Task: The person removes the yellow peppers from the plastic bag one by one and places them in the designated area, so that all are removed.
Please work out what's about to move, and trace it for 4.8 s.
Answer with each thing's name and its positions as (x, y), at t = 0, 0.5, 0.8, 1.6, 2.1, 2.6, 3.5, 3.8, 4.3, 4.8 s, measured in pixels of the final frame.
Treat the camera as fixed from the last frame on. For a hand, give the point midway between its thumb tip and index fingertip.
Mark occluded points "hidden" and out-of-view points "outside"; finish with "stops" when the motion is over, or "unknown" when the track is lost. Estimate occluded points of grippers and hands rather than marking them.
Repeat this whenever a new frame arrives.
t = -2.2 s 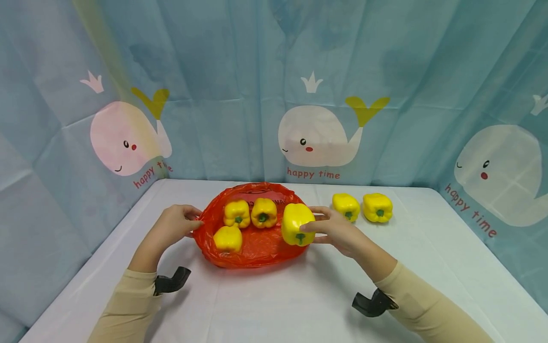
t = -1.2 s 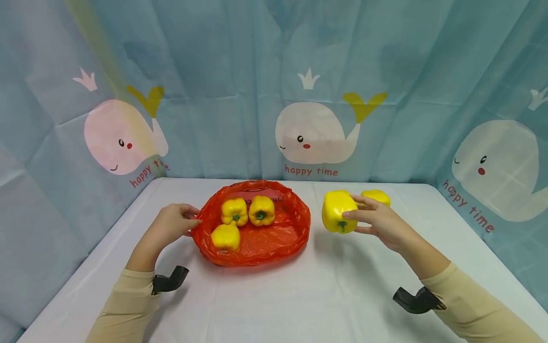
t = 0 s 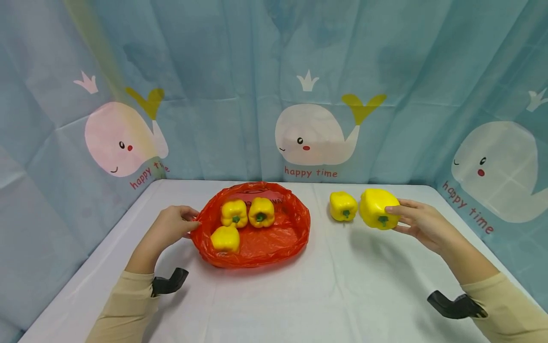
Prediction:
yellow bell pepper: (379, 209) (395, 203) (402, 202) (413, 199) (414, 203) stops
right hand: (386, 204) (401, 198) (406, 197) (422, 194) (423, 198) (425, 203) (429, 197) (432, 181) (395, 177) (358, 182)

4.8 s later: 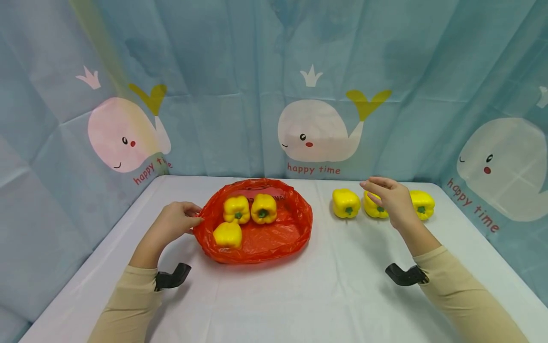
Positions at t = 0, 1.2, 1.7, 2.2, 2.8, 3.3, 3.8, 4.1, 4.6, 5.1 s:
yellow bell pepper: (264, 209) (264, 209) (264, 209) (264, 209) (263, 210) (263, 210) (264, 210) (266, 212) (271, 207) (276, 206)
right hand: (361, 180) (286, 195) (271, 197) (263, 198) (258, 200) (257, 201) (259, 202) (261, 203) (265, 200) (271, 199)

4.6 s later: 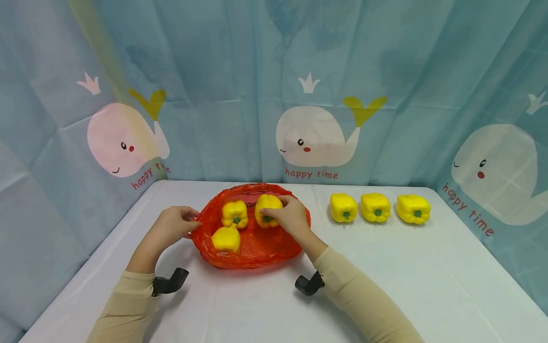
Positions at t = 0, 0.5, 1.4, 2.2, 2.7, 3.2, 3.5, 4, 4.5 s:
yellow bell pepper: (269, 211) (274, 210) (298, 209) (322, 216) (335, 225) (346, 233) (352, 237) (356, 243) (358, 246)
right hand: (264, 204) (270, 203) (296, 202) (321, 208) (335, 216) (346, 226) (352, 229) (356, 236) (358, 239)

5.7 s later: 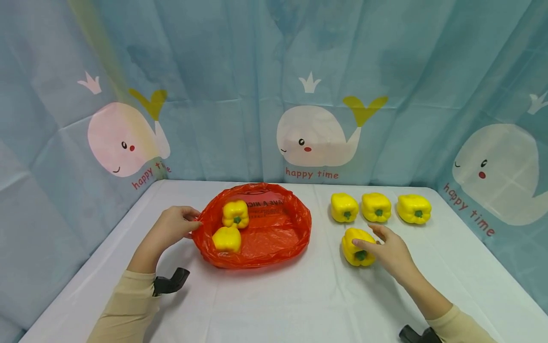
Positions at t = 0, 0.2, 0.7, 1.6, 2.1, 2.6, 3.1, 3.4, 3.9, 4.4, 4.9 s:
yellow bell pepper: (235, 214) (235, 214) (235, 214) (235, 214) (235, 214) (235, 213) (235, 213) (235, 213) (244, 209) (260, 207) (275, 205)
right hand: (357, 232) (348, 223) (299, 214) (250, 208) (236, 207) (228, 207) (227, 205) (227, 207) (238, 201) (254, 199) (271, 197)

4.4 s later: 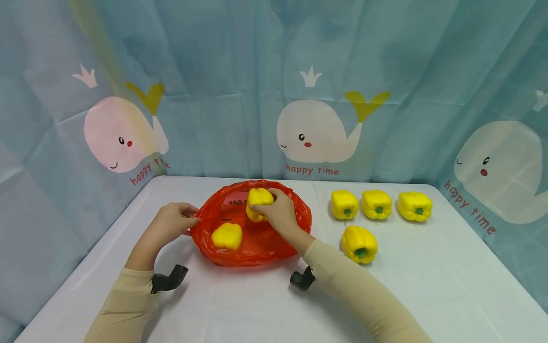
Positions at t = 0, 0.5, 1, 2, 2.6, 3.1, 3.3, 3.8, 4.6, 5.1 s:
yellow bell pepper: (259, 205) (275, 203) (293, 203) (338, 208) (364, 212) (383, 217) (390, 221) (398, 233) (399, 242) (399, 243)
right hand: (254, 197) (271, 195) (289, 197) (337, 200) (365, 202) (385, 209) (392, 213) (402, 226) (401, 234) unknown

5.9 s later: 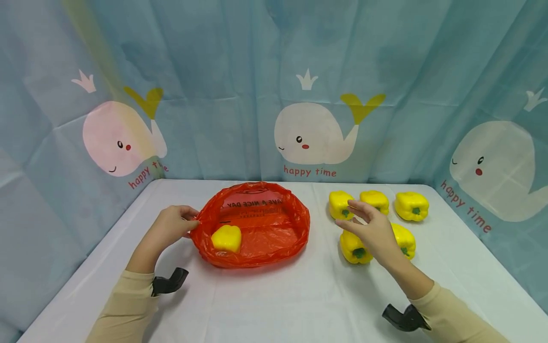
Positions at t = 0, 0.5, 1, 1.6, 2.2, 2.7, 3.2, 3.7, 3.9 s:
yellow bell pepper: (226, 238) (226, 238) (226, 238) (226, 238) (225, 239) (225, 239) (225, 236) (238, 230) (244, 226)
right hand: (339, 210) (288, 218) (254, 224) (231, 237) (225, 238) (224, 239) (225, 239) (236, 229) (243, 224)

